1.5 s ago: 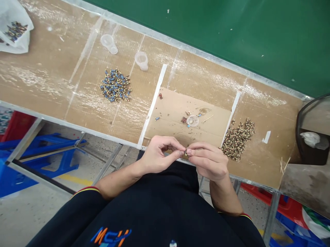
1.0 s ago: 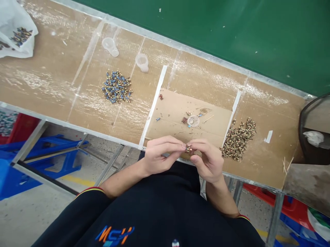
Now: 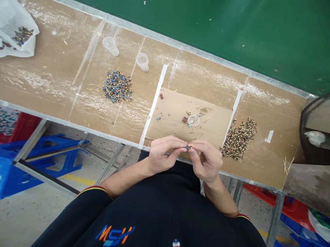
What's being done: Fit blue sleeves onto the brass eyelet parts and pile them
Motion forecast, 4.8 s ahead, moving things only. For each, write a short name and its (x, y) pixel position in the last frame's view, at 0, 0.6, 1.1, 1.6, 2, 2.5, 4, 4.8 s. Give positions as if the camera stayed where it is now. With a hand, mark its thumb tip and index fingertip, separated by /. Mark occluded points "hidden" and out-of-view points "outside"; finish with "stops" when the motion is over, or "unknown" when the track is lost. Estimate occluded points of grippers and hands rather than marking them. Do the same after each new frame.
blue sleeve with brass part: (188, 148) (131, 102) hidden hidden hidden hidden hidden hidden
small blue sleeve: (158, 119) (158, 119) (160, 121) (161, 122) (162, 124) (163, 122) (184, 144) (182, 144)
wooden toothpick: hidden hidden hidden hidden (197, 117) (197, 117) (194, 144) (209, 130)
left hand: (186, 149)/(187, 149) (134, 102)/(132, 106) (155, 121)/(157, 122) (157, 119)/(160, 122) (161, 120)/(161, 118) (165, 123)/(165, 119) (185, 146)/(186, 141) (182, 145)/(182, 142)
right hand: (189, 147)/(184, 149) (194, 142)/(194, 128) (213, 127)/(212, 122) (199, 123)/(200, 118) (188, 125)/(188, 123) (194, 119)/(193, 122) (203, 141)/(198, 145) (216, 128)/(212, 132)

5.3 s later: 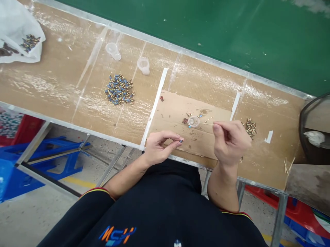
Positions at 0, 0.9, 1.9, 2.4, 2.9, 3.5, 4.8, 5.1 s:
small blue sleeve: (181, 140) (179, 134) (182, 138) (191, 145) stops
brass eyelet part: hidden hidden (249, 121) (213, 146) (196, 145) (194, 147) stops
wooden toothpick: (206, 123) (200, 119) stops
left hand: (182, 143)/(181, 139) (180, 137)/(177, 135) (184, 140)/(180, 138) (192, 146)/(192, 145) (192, 147)/(193, 149) (190, 148)/(191, 148) (192, 151)/(189, 150) (192, 150)/(191, 149)
right hand: (212, 124)/(208, 125) (239, 122)/(237, 121) (245, 125)/(246, 125) (211, 145)/(216, 145) (196, 147)/(198, 145) (193, 147)/(193, 148) (194, 146)/(188, 144) (194, 147)/(189, 146)

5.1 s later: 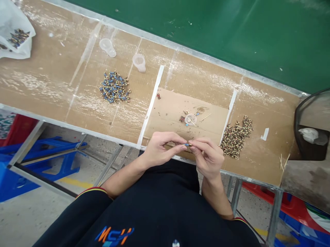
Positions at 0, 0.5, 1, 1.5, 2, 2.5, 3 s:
small blue sleeve: (187, 145) (187, 144) (187, 147) (186, 147) (185, 143) (186, 144) (178, 137)
brass eyelet part: (190, 145) (190, 144) (189, 147) (189, 147) (188, 144) (189, 145) (181, 137)
left hand: (188, 148)/(187, 146) (188, 146)/(189, 145) (186, 146)/(188, 150) (186, 146)/(188, 149) (186, 145)/(189, 145) (189, 148)/(189, 143) (176, 136)/(176, 136)
right hand: (190, 145)/(185, 144) (191, 143)/(186, 144) (189, 146)/(185, 150) (188, 146)/(184, 150) (188, 143)/(183, 145) (191, 144)/(185, 141) (194, 145)/(199, 137)

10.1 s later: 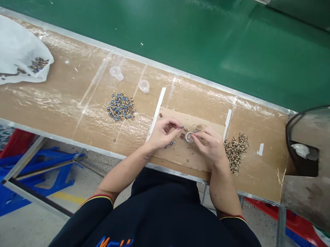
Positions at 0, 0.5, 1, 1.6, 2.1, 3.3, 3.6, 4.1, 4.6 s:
wooden toothpick: (194, 135) (208, 134) (198, 136) (197, 136) (208, 136) hidden hidden hidden hidden
small blue sleeve: (183, 128) (186, 132) (187, 137) (187, 135) (186, 135) (185, 134) (183, 134) (179, 136) (178, 139)
brass eyelet part: hidden hidden hidden hidden hidden hidden (240, 134) (221, 135) (206, 136)
left hand: (185, 129)/(180, 129) (188, 134)/(183, 132) (188, 138)/(184, 136) (190, 138)/(185, 136) (188, 138)/(184, 135) (186, 136)/(181, 132) (184, 135)/(180, 133) (179, 138)/(177, 134) (178, 140)/(172, 139)
right hand: (190, 135)/(188, 137) (212, 133)/(210, 136) (205, 136)/(202, 135) (200, 137)/(199, 137) (211, 138)/(209, 137) (233, 138)/(232, 140) (237, 137)/(239, 137) (214, 134)/(221, 132) (202, 136)/(204, 137)

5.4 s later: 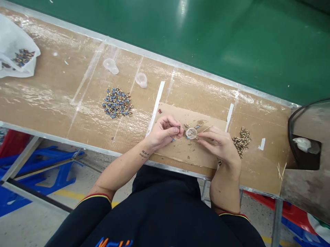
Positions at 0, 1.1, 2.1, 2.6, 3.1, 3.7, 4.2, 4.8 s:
wooden toothpick: (199, 134) (207, 139) (204, 139) (205, 134) hidden hidden hidden hidden
small blue sleeve: (179, 129) (192, 137) (193, 137) (189, 136) (184, 136) (187, 143) (193, 161) (190, 161)
brass eyelet part: hidden hidden hidden hidden hidden (234, 156) (207, 161) (200, 159)
left hand: (181, 130)/(175, 127) (195, 137)/(190, 136) (196, 139)/(191, 136) (191, 138)/(186, 135) (186, 137)/(178, 135) (191, 146)/(181, 142) (195, 164)/(189, 160) (190, 162)/(189, 161)
right hand: (197, 140)/(195, 138) (220, 138)/(218, 143) (210, 138)/(211, 142) (207, 132)/(208, 136) (231, 137)/(230, 126) (235, 157)/(240, 148) (207, 162)/(207, 160) (200, 160)/(202, 159)

